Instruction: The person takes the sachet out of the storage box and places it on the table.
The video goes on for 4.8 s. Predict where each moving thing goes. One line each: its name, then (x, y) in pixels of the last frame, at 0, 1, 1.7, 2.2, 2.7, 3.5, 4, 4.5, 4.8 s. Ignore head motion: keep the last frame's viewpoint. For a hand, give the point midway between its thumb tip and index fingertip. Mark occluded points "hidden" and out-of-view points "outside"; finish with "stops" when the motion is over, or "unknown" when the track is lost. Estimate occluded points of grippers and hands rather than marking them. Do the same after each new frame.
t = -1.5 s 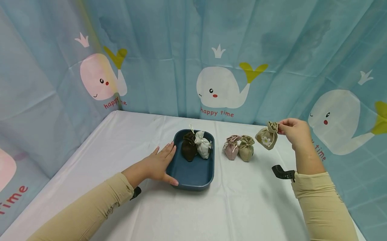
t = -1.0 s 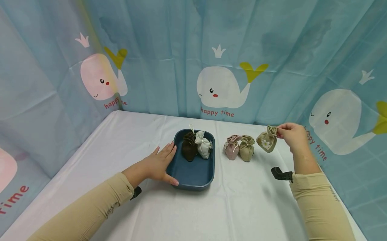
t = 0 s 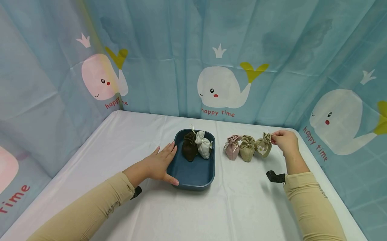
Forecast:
right hand: (269, 136) (267, 139) (268, 137) (269, 134) (262, 128) (239, 126) (222, 127) (207, 130) (202, 131)

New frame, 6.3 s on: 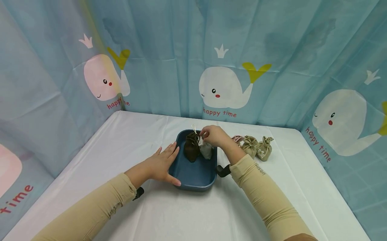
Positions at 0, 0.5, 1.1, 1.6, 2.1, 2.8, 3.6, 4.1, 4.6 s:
white drawstring sachet: (206, 149) (206, 148) (206, 148) (207, 148) (208, 144) (210, 142) (222, 140) (231, 143) (235, 149)
right hand: (198, 139) (202, 138) (203, 139) (206, 136) (210, 133) (214, 128) (228, 127) (236, 130) (241, 137)

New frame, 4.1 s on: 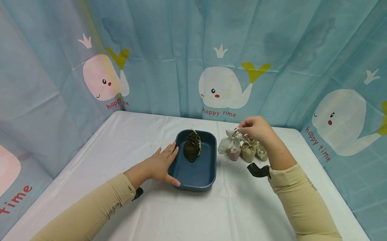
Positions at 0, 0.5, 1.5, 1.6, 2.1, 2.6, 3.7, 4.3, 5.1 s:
white drawstring sachet: (230, 143) (235, 148) (235, 159) stops
right hand: (236, 130) (241, 138) (240, 148) (240, 149) (240, 147) (241, 139) (205, 135) (194, 139) (193, 143)

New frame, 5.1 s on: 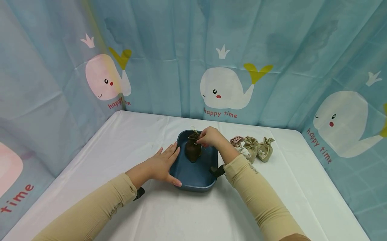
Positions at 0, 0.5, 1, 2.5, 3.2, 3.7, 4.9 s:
dark brown drawstring sachet: (193, 149) (195, 148) (198, 142) (231, 140) (253, 145) (264, 152) (259, 166)
right hand: (194, 143) (198, 138) (201, 133) (240, 129) (264, 133) (274, 142) (264, 154)

